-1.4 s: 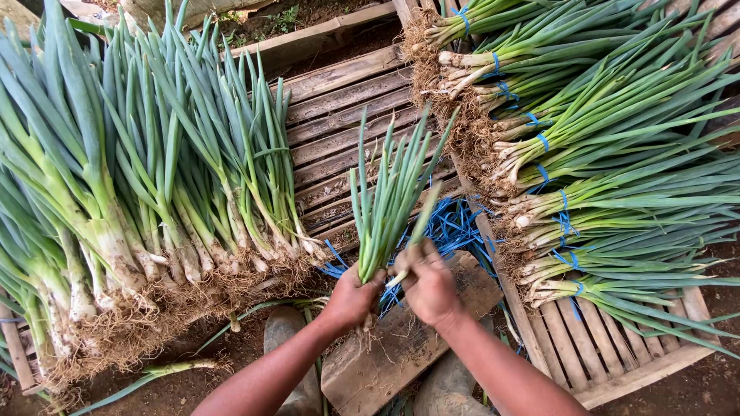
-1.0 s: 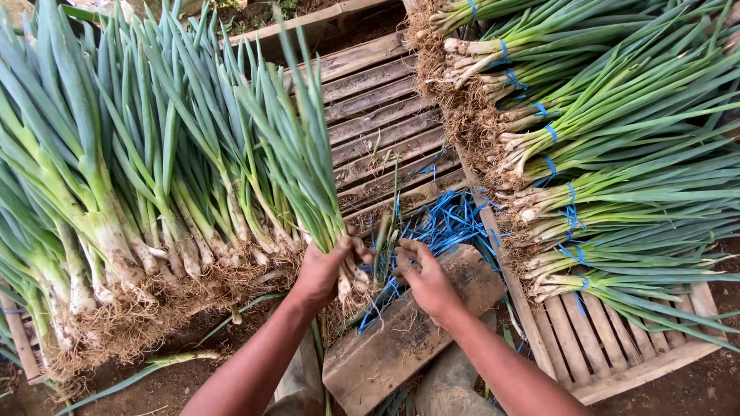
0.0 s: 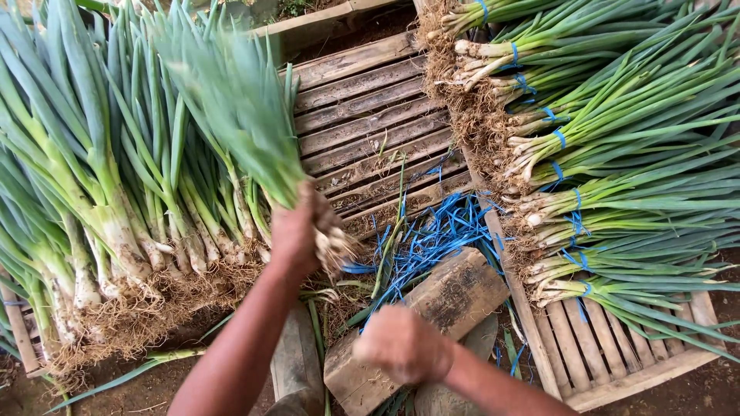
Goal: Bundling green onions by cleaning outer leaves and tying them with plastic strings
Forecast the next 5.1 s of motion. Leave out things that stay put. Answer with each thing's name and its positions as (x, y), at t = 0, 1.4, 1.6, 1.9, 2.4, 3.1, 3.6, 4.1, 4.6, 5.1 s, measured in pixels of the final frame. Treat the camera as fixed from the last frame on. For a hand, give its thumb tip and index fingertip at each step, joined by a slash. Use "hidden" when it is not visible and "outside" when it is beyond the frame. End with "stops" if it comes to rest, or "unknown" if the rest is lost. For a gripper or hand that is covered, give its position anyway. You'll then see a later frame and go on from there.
bunch of green onions: (264, 150) (307, 170) (306, 167) (302, 174) (286, 172) (242, 167) (274, 177) (255, 160) (261, 178) (264, 175)
left hand: (307, 182)/(313, 188) (342, 206)/(353, 214) (340, 205)/(350, 208) (339, 203)/(353, 202) (340, 213)/(347, 206) (291, 208)/(300, 201) (328, 222)/(331, 216) (296, 193)/(304, 200) (315, 211)/(322, 209) (293, 221)/(302, 220)
right hand: (369, 342)/(357, 356) (371, 300)/(392, 314) (376, 296)/(387, 310) (398, 294)/(383, 297) (388, 275)/(387, 288) (369, 300)/(377, 263) (355, 289)/(345, 283) (376, 339)/(363, 357) (360, 295)/(373, 312) (378, 274)/(380, 262)

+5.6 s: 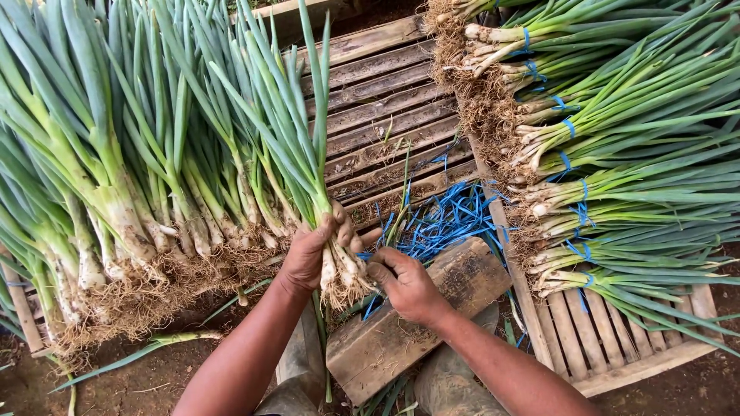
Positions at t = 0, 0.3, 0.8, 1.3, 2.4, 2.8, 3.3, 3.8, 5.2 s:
bunch of green onions: (303, 168) (282, 163) (359, 203) (361, 204) (368, 206) (322, 171) (340, 189) (318, 170) (268, 153)
left hand: (330, 216)/(339, 218) (317, 202)/(326, 203) (375, 232)/(373, 238) (361, 228)/(371, 237) (376, 234)/(385, 240) (370, 203)/(369, 216) (400, 221)/(388, 230) (369, 207)/(363, 221) (309, 199)/(270, 197)
right hand: (370, 262)/(368, 276) (366, 290)/(379, 269) (372, 270)/(374, 264) (370, 274)/(388, 253) (382, 279)/(380, 255) (448, 241)/(412, 234) (448, 240)/(400, 231) (393, 231)/(368, 235) (325, 218)/(321, 209)

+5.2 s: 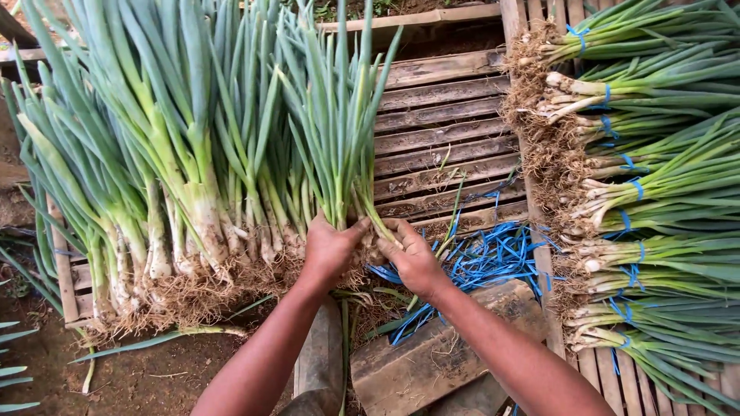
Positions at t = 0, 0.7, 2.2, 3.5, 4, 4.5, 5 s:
bunch of green onions: (335, 168) (391, 180) (382, 198) (337, 173) (346, 186) (332, 189) (342, 197)
single green onion: (368, 202) (439, 197) (418, 187) stops
left hand: (370, 220)/(327, 210) (415, 255)/(382, 225) (418, 255)/(400, 254) (366, 210)/(368, 214) (384, 219)/(375, 226) (401, 227)/(390, 225) (404, 234)/(395, 234)
right hand: (379, 240)/(375, 229) (453, 246)/(444, 245) (435, 288)/(423, 269) (375, 282)/(370, 257) (384, 275)/(388, 270) (474, 255)/(436, 243) (410, 274)/(399, 247)

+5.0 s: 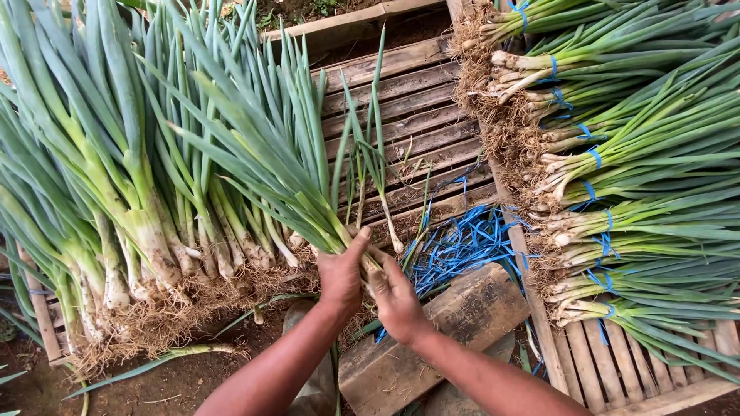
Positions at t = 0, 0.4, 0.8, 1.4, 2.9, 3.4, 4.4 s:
bunch of green onions: (298, 202) (311, 201) (342, 204) (366, 210) (371, 216) (374, 217) (319, 198)
left hand: (366, 231)/(359, 232) (364, 230)/(365, 237) (377, 247)/(376, 252) (385, 276)/(387, 262) (408, 277)/(400, 263) (404, 290)/(398, 267) (335, 237)/(350, 234)
right hand: (373, 271)/(364, 244) (359, 289)/(372, 249) (379, 251)/(374, 242) (383, 230)/(389, 213) (397, 222)/(397, 218) (399, 223)/(406, 214) (371, 278)/(375, 272)

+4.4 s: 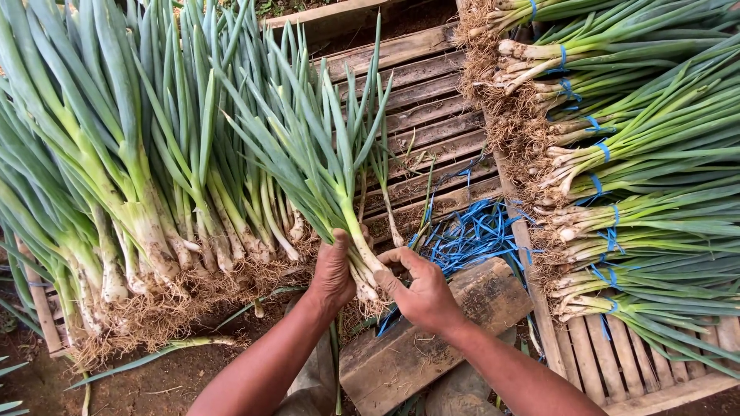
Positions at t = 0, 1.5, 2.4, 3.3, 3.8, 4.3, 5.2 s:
bunch of green onions: (321, 191) (311, 192) (297, 186) (292, 190) (288, 195) (310, 194) (291, 192)
single green onion: (383, 179) (383, 179) (383, 179) (382, 179) (415, 156) hidden hidden
left hand: (337, 231)/(353, 228) (350, 221)/(355, 208) (348, 225)/(337, 215) (334, 245)/(328, 236) (332, 238)/(330, 231) (347, 239)/(353, 232) (340, 239)/(335, 222)
right hand: (374, 273)/(378, 267) (361, 298)/(373, 256) (452, 252)/(411, 232) (390, 236)/(396, 221) (419, 224)/(416, 208) (353, 274)/(347, 257) (374, 272)/(372, 264)

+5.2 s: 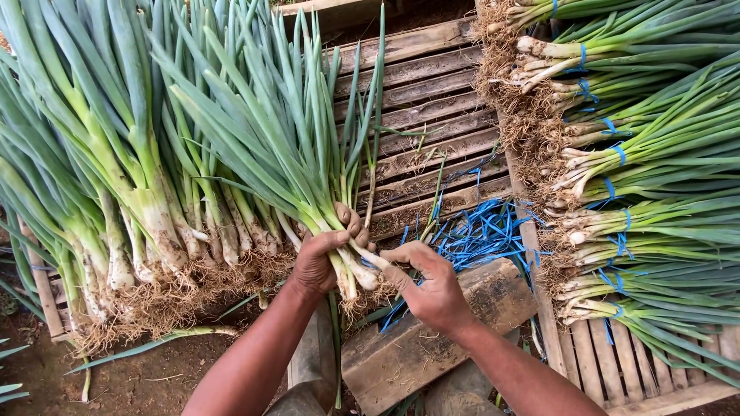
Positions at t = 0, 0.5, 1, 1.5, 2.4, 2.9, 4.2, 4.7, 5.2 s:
bunch of green onions: (303, 185) (309, 184) (303, 185) (314, 185) (294, 193) (299, 193) (275, 178) (288, 180) (320, 187)
single thin green onion: (373, 165) (373, 165) (373, 165) (373, 165) (373, 165) (373, 165) (379, 159) (422, 148) hidden
left hand: (351, 234)/(346, 216) (346, 229)/(345, 217) (354, 225)/(355, 226) (358, 222)/(353, 212) (325, 253)/(322, 244) (323, 266)/(326, 256) (316, 231)/(308, 222) (335, 233)/(325, 222) (363, 242)/(366, 218)
right hand: (384, 269)/(382, 260) (369, 282)/(367, 274) (353, 309)/(373, 255) (368, 296)/(375, 258) (367, 280)/(360, 279) (353, 287)/(340, 274) (368, 225)/(384, 209) (425, 213)/(433, 206) (381, 274)/(373, 258)

